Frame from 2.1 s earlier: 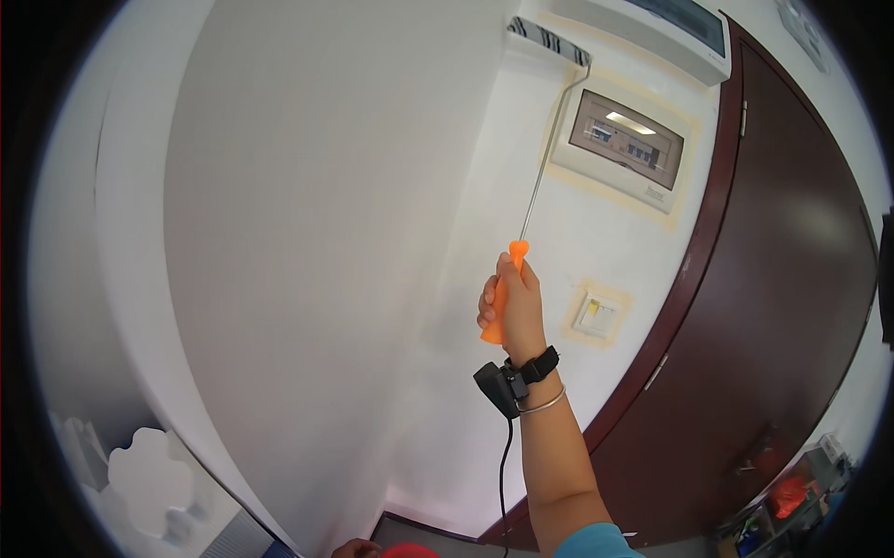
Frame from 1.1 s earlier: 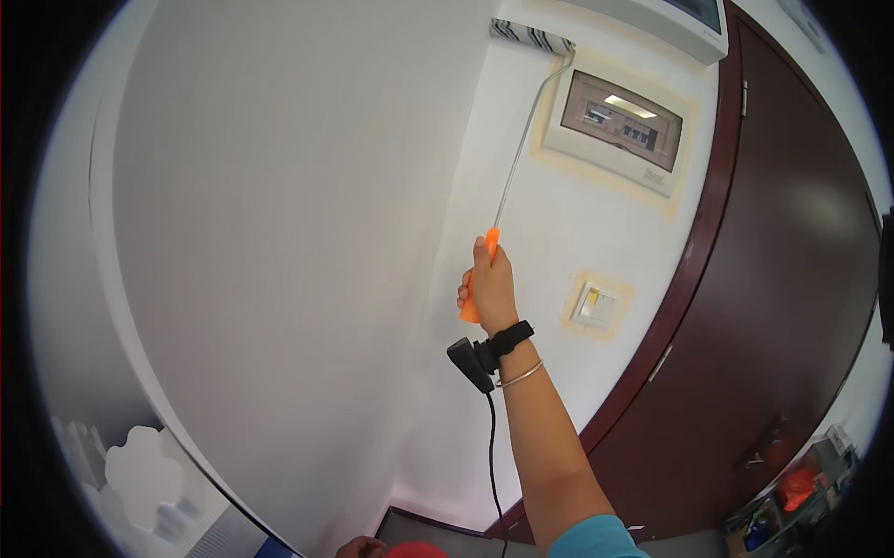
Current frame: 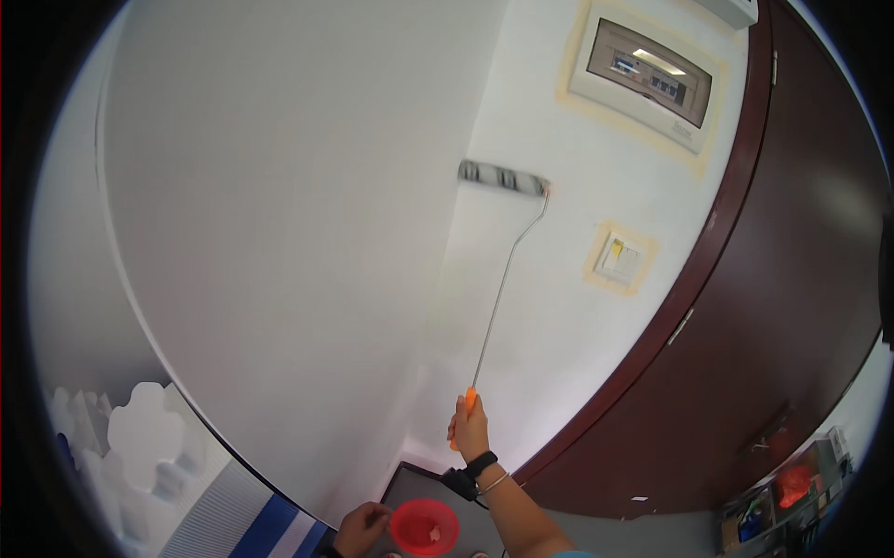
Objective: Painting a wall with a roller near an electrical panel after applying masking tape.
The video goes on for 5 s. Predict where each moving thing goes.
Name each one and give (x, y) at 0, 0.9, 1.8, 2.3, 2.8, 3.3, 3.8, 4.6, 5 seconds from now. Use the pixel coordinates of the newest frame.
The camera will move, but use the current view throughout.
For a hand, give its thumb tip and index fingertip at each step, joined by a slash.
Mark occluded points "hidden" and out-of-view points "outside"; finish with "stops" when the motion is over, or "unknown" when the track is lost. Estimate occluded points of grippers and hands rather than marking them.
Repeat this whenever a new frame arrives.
paint roller with orange handle: (497, 300) (553, 271) (625, 83) (658, 50) (650, 76) (657, 87) (632, 105) (554, 230) (552, 296)
left hand: (385, 515)/(388, 512) (397, 509)/(400, 505) (387, 506)/(390, 501) (420, 501)/(423, 498) (428, 502)/(430, 500) (410, 507)/(414, 504) (412, 507)/(415, 505) (404, 510)/(408, 509) (405, 510)/(409, 509)
right hand: (458, 397)/(459, 405) (499, 460)/(516, 433) (667, 210)/(679, 178) (740, 137)/(740, 112) (734, 189)/(738, 177) (753, 211)/(756, 196) (721, 217)/(725, 207) (586, 355)/(598, 352) (563, 417)/(580, 411)

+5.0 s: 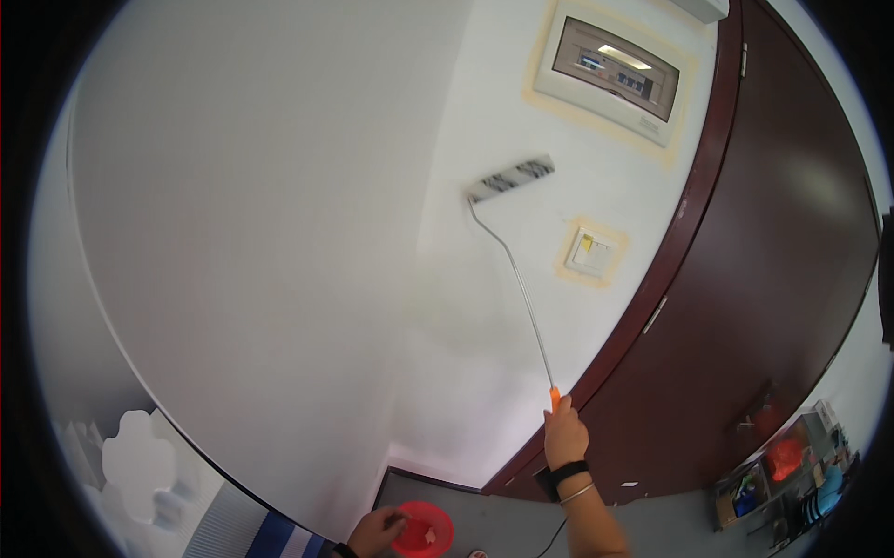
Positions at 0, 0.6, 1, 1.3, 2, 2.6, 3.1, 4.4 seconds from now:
paint roller with orange handle: (525, 297) (532, 279) (502, 228) (491, 297) (494, 418) (532, 293) (493, 357) (497, 327)
left hand: (400, 517)/(404, 516) (410, 520)/(412, 516) (396, 524)/(399, 519) (384, 521)/(388, 517) (392, 507)/(395, 504) (398, 505)/(401, 502) (395, 509)/(400, 506) (381, 502)/(385, 498)
right hand: (545, 415)/(562, 408) (514, 412)/(533, 404) (469, 355)/(485, 355) (465, 408)/(479, 409) (493, 514)/(504, 510) (515, 411)/(526, 409) (488, 459)/(500, 460) (540, 429)/(550, 426)

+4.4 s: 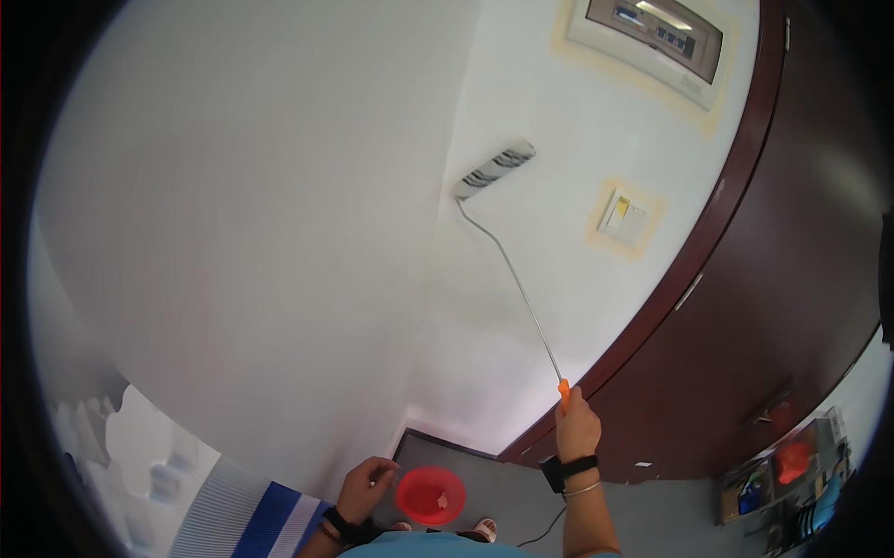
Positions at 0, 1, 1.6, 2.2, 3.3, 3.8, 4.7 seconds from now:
paint roller with orange handle: (522, 292) (584, 420) (508, 342) (554, 351) (634, 412) (545, 361) (576, 378)
left hand: (391, 473)/(395, 468) (422, 472)/(429, 468) (410, 471)/(413, 465) (462, 456)/(464, 451) (534, 450)/(536, 448) (479, 459)/(481, 453) (475, 460)/(479, 458)
right hand: (561, 403)/(571, 401) (597, 509)/(607, 504) (587, 409)/(593, 405) (629, 408)/(637, 405) (682, 481)/(691, 476) (619, 424)/(628, 421) (610, 472)/(619, 468)

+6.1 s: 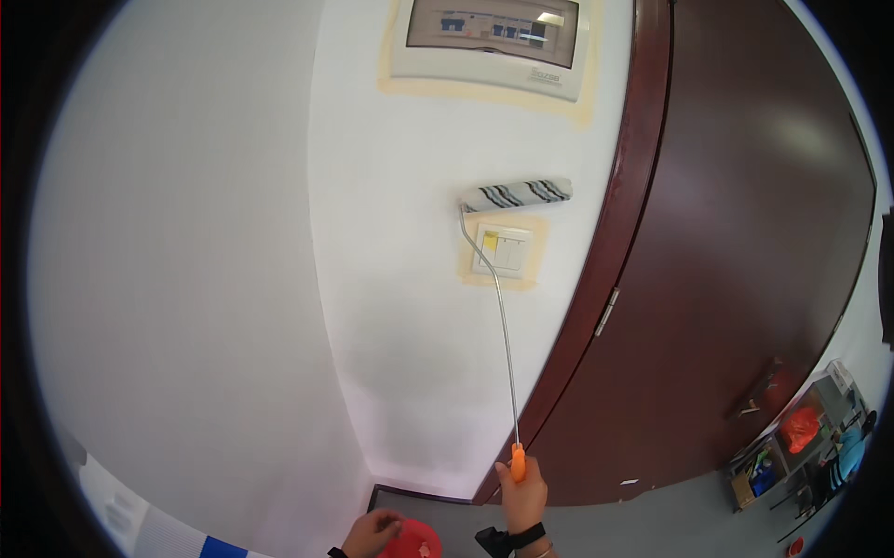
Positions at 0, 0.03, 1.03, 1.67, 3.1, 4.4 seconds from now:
paint roller with orange handle: (504, 328) (504, 329) (506, 258) (501, 346) (451, 337) (398, 255)
left hand: (397, 522)/(399, 519) (396, 522)/(397, 519) (388, 510)/(392, 508) (392, 526)/(395, 523) (373, 529)/(376, 525) (360, 529)/(364, 526)
right hand: (499, 466)/(514, 465) (495, 468)/(511, 466) (479, 411)/(487, 415) (475, 482)/(485, 477) (438, 466)/(447, 469) (402, 390)/(416, 394)

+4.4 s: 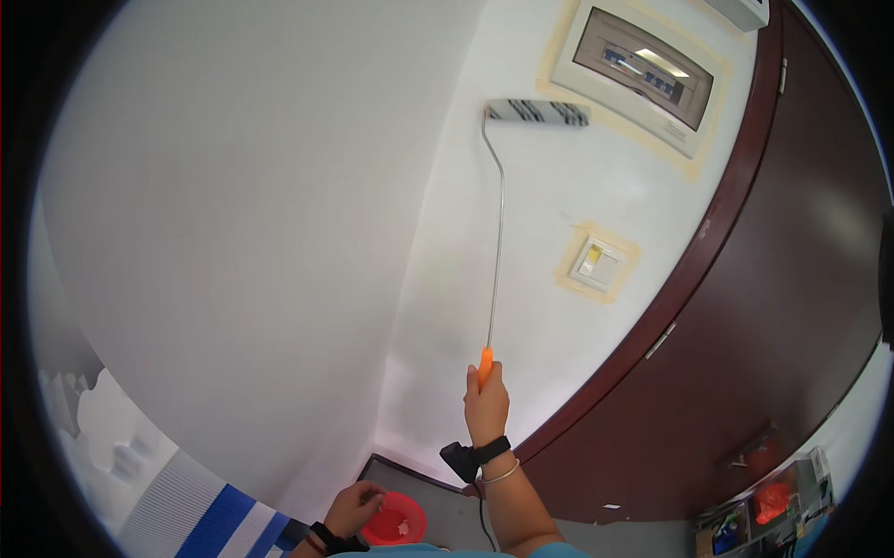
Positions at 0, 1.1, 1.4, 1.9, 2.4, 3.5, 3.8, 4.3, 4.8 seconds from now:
paint roller with orange handle: (500, 237) (570, 204) (586, 195) (606, 187) (666, 249) (736, 325) (754, 291) (784, 248) (804, 218)
left hand: (380, 498)/(383, 495) (397, 497)/(398, 493) (403, 493)/(405, 490) (416, 494)/(417, 489) (452, 495)/(451, 493) (480, 503)/(480, 501) (473, 504)/(475, 500) (470, 504)/(470, 500) (493, 510)/(496, 507)
right hand: (471, 366)/(481, 373) (675, 313)/(682, 275) (696, 280)/(696, 242) (706, 261)/(720, 252) (745, 341)/(759, 335) (791, 419)/(804, 413) (790, 407)/(801, 407) (834, 356)/(844, 349) (871, 298)/(880, 291)

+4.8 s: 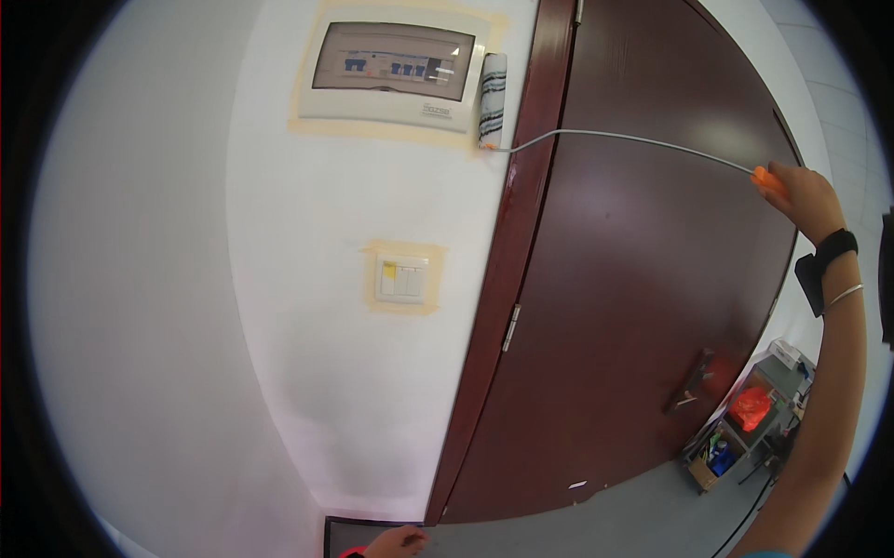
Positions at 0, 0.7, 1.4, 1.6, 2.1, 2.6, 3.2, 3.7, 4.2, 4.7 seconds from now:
paint roller with orange handle: (643, 139) (644, 116) (663, 91) (653, 88) (679, 55) (530, 101) (470, 90) (446, 139) (410, 65) (386, 118)
left hand: (422, 542)/(425, 538) (413, 541)/(418, 537) (413, 538)/(417, 535) (408, 537)/(413, 533) (402, 543)/(406, 539) (374, 554)/(379, 548) (330, 557)/(333, 555) outside stops
right hand: (767, 189)/(778, 178) (759, 187)/(774, 186) (777, 182)/(789, 180) (773, 153)/(789, 155) (788, 166)/(796, 174) (575, 251)/(576, 278) (453, 176)/(461, 205) (426, 256)/(432, 282) (400, 154)/(412, 182) (367, 231)/(381, 259)

